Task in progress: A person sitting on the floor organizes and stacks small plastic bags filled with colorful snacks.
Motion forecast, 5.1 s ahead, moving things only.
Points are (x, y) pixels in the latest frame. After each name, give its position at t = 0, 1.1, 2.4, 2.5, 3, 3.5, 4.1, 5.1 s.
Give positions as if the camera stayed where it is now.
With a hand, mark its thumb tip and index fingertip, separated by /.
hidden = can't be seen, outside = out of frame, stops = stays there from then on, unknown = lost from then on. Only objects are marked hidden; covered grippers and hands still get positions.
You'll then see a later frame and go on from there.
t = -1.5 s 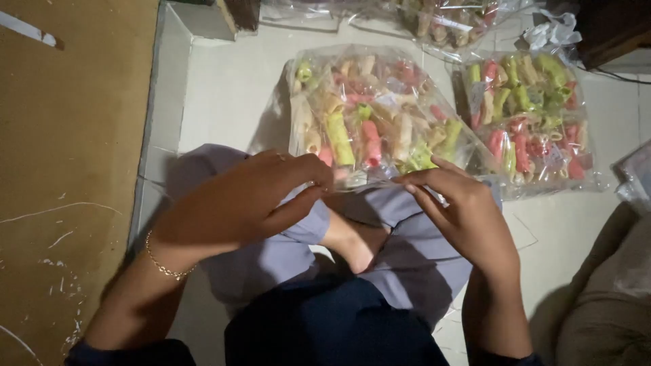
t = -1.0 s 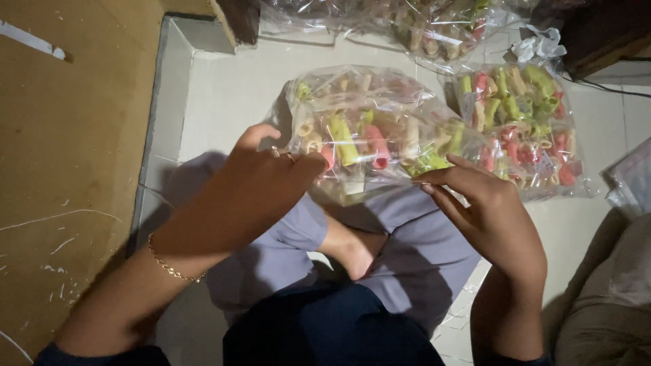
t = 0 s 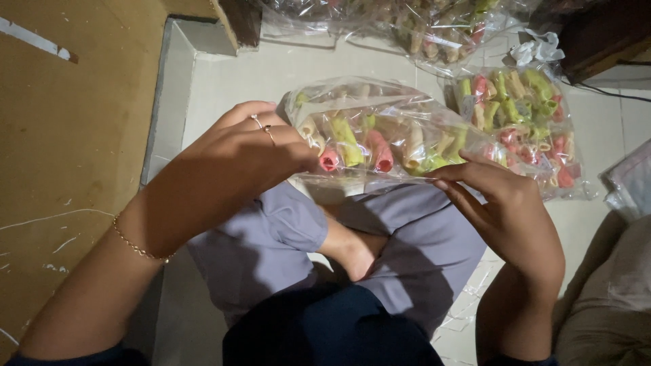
large clear plastic bag of colorful tube snacks: (376, 132) (378, 134) (390, 136) (395, 120) (394, 99) (369, 102) (356, 96) (370, 113)
left hand: (285, 171)/(313, 168) (302, 219)/(307, 191) (298, 170)/(301, 148) (306, 142)/(301, 134) (289, 61)/(286, 58) (233, 34)/(235, 25) (210, 26)/(214, 17) (372, 98)/(386, 72)
right hand: (439, 189)/(438, 177) (441, 184)/(440, 168) (459, 171)/(454, 157) (469, 155)/(462, 140) (474, 139)/(492, 116) (489, 164)/(497, 153) (508, 144)/(522, 135) (498, 146)/(513, 139)

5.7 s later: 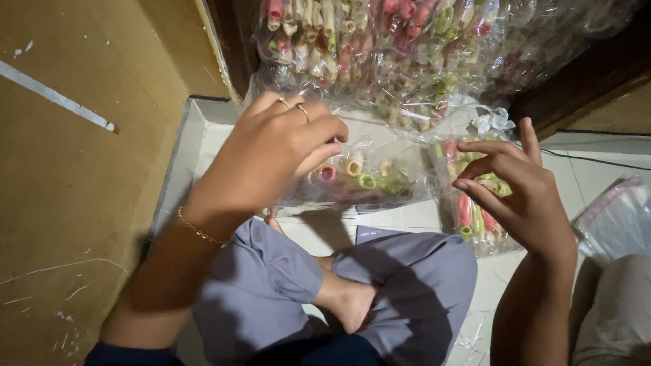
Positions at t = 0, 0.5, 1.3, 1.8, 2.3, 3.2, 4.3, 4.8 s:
large clear plastic bag of colorful tube snacks: (344, 171) (345, 170) (341, 180) (345, 183) (345, 184) stops
left hand: (338, 151)/(339, 140) (330, 153)/(328, 144) (328, 168)/(330, 162) (331, 176)/(332, 158) (333, 174)/(352, 159) (343, 177)/(350, 164) (347, 174)/(344, 156) (343, 168)/(340, 155)
right hand: (456, 193)/(464, 186) (384, 155)/(376, 143) (369, 169)/(359, 173) (368, 162)/(355, 175) (362, 159)/(352, 175) (367, 157)/(350, 168) (360, 163)/(357, 172) (365, 175)/(361, 182)

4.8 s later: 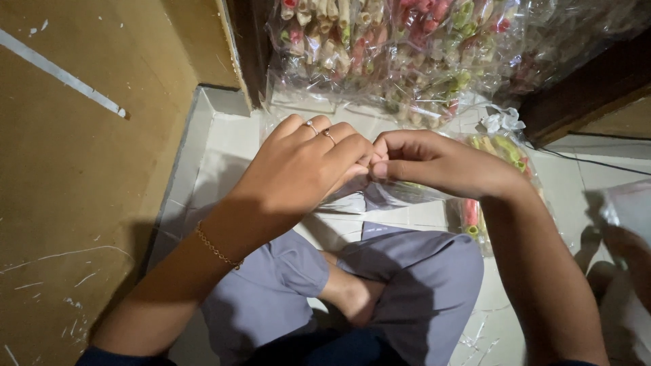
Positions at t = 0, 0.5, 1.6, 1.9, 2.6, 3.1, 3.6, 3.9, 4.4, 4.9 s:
large clear plastic bag of colorful tube snacks: (366, 185) (356, 185) (352, 167) (350, 164) (350, 164) (359, 167) (369, 169) stops
left hand: (363, 165)/(360, 152) (357, 166)/(353, 154) (325, 175)/(339, 140) (303, 154)/(302, 146) (295, 160)/(293, 148) (297, 158)/(295, 150) (288, 161)/(284, 149) (284, 160)/(283, 149) (285, 163)/(283, 150) (285, 155)/(289, 148)
right hand: (381, 173)/(376, 180) (381, 193)/(378, 175) (384, 180)/(391, 172) (388, 182)/(391, 173) (389, 186)/(392, 179) (424, 185)/(414, 149) (516, 180)/(503, 134) (492, 171)/(482, 159) (499, 167)/(495, 165) (508, 163)/(509, 161)

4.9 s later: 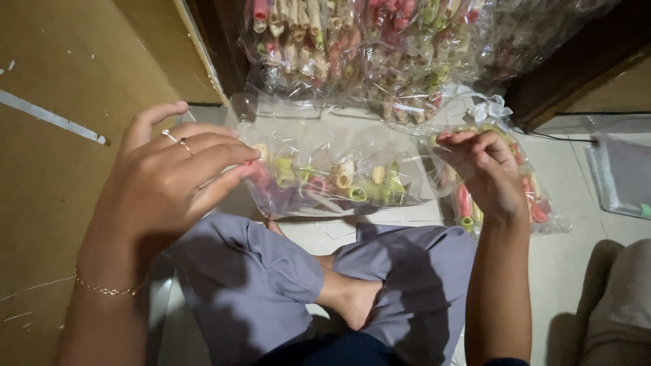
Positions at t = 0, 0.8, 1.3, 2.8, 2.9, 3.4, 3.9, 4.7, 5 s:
large clear plastic bag of colorful tube snacks: (336, 175) (326, 167) (325, 169) (321, 170) (322, 169) (324, 169) (325, 171) (325, 180) (325, 179)
left hand: (247, 168)/(250, 162) (227, 124)/(226, 117) (214, 125)/(213, 116) (215, 137)/(214, 116) (217, 136)/(215, 124) (218, 130)/(209, 120) (206, 127)/(199, 122) (200, 132)/(191, 139) (199, 130)/(198, 138)
right hand: (479, 155)/(479, 153) (483, 153)/(483, 148) (491, 164)/(494, 155) (484, 162)/(488, 152) (478, 158)/(489, 148) (485, 153)/(493, 153) (494, 162)/(497, 161) (505, 183)/(511, 179) (502, 189)/(508, 184)

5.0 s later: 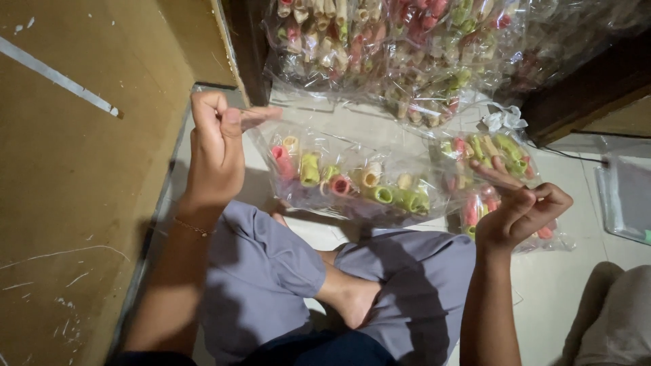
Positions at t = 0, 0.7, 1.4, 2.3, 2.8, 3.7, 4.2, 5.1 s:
large clear plastic bag of colorful tube snacks: (352, 173) (363, 122) (359, 160) (350, 171) (347, 174) (339, 166) (341, 165) (345, 161)
left hand: (232, 110)/(229, 118) outside (234, 162)/(239, 155) (225, 176)/(231, 173) (226, 164)/(227, 164) (250, 150)/(245, 152) (261, 161)/(257, 163) (275, 177)/(270, 180)
right hand: (530, 199)/(533, 194) (542, 78)/(539, 85) (494, 210)/(468, 175) (490, 224)/(488, 217) (484, 220)/(485, 213) (449, 193)/(450, 192) (438, 200)/(441, 201) (427, 210)/(430, 211)

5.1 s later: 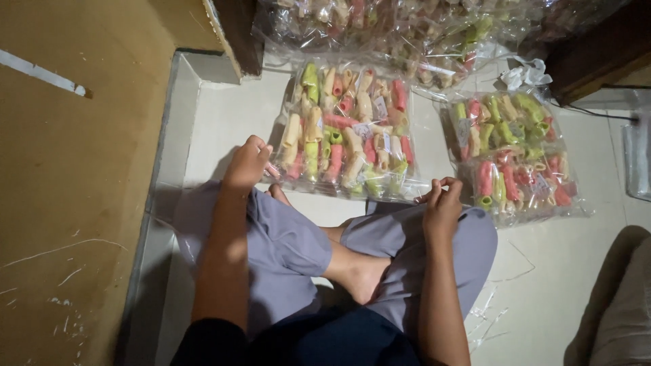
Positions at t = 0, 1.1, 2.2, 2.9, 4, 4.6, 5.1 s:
left hand: (270, 150)/(265, 153) (268, 154)/(265, 155) (265, 153)/(258, 149) (342, 205)/(351, 178) (340, 217)/(333, 179) (331, 210)/(317, 174) (324, 205)/(302, 171)
right hand: (437, 181)/(440, 183) (424, 179)/(426, 182) (425, 181)/(433, 178) (345, 216)/(355, 183) stops

